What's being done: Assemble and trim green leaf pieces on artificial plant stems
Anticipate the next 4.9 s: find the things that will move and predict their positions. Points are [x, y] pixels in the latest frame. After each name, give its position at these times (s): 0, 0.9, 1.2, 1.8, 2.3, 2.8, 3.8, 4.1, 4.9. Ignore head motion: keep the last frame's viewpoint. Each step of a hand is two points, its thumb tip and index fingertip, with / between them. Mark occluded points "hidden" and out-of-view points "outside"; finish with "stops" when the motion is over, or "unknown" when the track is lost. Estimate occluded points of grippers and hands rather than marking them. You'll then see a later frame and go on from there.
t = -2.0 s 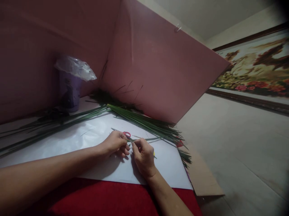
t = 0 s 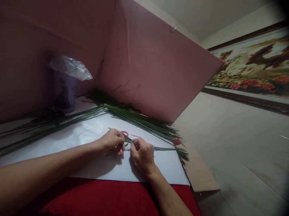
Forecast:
long green leaf: [133, 142] [145, 152] [146, 154] [146, 154] [147, 154] [147, 154] [141, 148] [141, 149] [134, 135]
left hand: [126, 142]/[125, 144] [130, 139]/[129, 144] [129, 140]/[128, 144] [129, 139]/[127, 143] [130, 139]/[128, 141] [130, 138]/[129, 140] [131, 139]/[129, 143] [132, 139]/[128, 145] [122, 129]/[121, 133]
right hand: [134, 144]/[133, 146] [133, 142]/[131, 145] [133, 144]/[132, 146] [133, 143]/[132, 146] [134, 145]/[132, 148] [134, 144]/[132, 145] [134, 142]/[132, 142] [133, 143]/[130, 143] [144, 139]/[142, 139]

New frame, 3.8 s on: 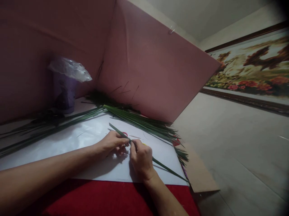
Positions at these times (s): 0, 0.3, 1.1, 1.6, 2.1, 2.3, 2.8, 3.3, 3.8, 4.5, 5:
long green leaf: [141, 149] [140, 150] [133, 136] [127, 128] [126, 127] [127, 127] [129, 133] [128, 134] [128, 127] [131, 119] [135, 129]
left hand: [131, 140]/[129, 144] [132, 140]/[127, 146] [121, 130]/[120, 134] [110, 120]/[109, 119] [103, 117]/[104, 117] [104, 118]/[103, 116] [109, 117]/[108, 117] [112, 120]/[108, 121] [114, 123]/[112, 124] [111, 124]/[112, 127] [114, 119]/[113, 120]
right hand: [134, 143]/[131, 143] [132, 144]/[130, 144] [143, 140]/[142, 139] [150, 139]/[149, 138] [160, 141]/[159, 143] [163, 139]/[161, 141] [165, 137]/[163, 137] [170, 128]/[170, 128] [175, 108]/[174, 108] [177, 88]/[174, 90] [167, 87]/[165, 88]

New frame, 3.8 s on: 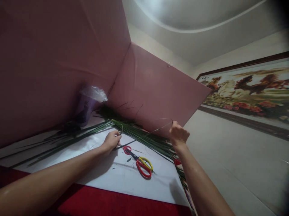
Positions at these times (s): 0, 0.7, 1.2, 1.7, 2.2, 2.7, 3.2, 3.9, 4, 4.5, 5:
long green leaf: [135, 141] [138, 134] [141, 143] [143, 146] [155, 141] [140, 138] [135, 142] [144, 148] [144, 148] [144, 150] [143, 147]
left hand: [123, 137]/[121, 137] [120, 137]/[120, 139] [124, 133]/[122, 134] [125, 136]/[126, 136] [134, 140]/[128, 146] [131, 139]/[127, 146] [131, 139]/[125, 145] [136, 148]/[136, 156] [136, 151]/[136, 157] [135, 159]/[134, 163] [135, 159]/[134, 162]
right hand: [175, 126]/[174, 126] [176, 110]/[174, 111] [168, 110]/[166, 109] [168, 104]/[168, 103] [189, 112]/[189, 112] [211, 121]/[211, 122] [140, 150]/[139, 152] [148, 143]/[147, 148] [149, 143]/[147, 148] [142, 147]/[142, 150] [141, 146]/[139, 150]

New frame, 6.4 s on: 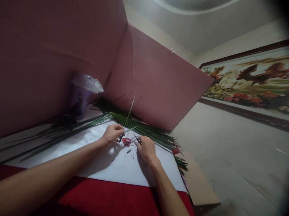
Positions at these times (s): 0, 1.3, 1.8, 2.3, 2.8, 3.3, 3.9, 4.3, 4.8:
long green leaf: [124, 131] [125, 132] [132, 139] [138, 151] [137, 153] [138, 151] [133, 143] [131, 140] [131, 138]
small red-handled scissors: [126, 141] [137, 148] [142, 145] [142, 144] [140, 144] [141, 144] [137, 147] [132, 151] [131, 151]
large red and yellow scissors: [140, 142] [144, 148] stops
left hand: [126, 131]/[124, 131] [126, 134]/[125, 134] [132, 142]/[130, 143] [136, 156]/[135, 156] [138, 151]/[134, 153] [138, 153]/[136, 155] [134, 145]/[133, 144] [132, 142]/[130, 143] [131, 142]/[130, 142]
right hand: [140, 143]/[138, 141] [138, 152]/[136, 150] [139, 142]/[143, 140] [141, 142]/[145, 139] [138, 144]/[142, 140] [139, 143]/[144, 139] [134, 146]/[137, 145] [129, 151]/[133, 151] [131, 152]/[132, 150]

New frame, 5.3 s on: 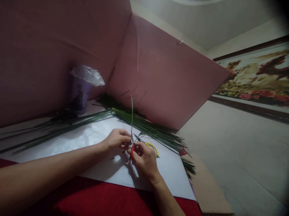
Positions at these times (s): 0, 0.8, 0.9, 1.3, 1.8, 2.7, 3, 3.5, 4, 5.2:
long green leaf: [132, 134] [128, 131] [127, 128] stops
left hand: [133, 140]/[131, 139] [130, 130]/[129, 131] stops

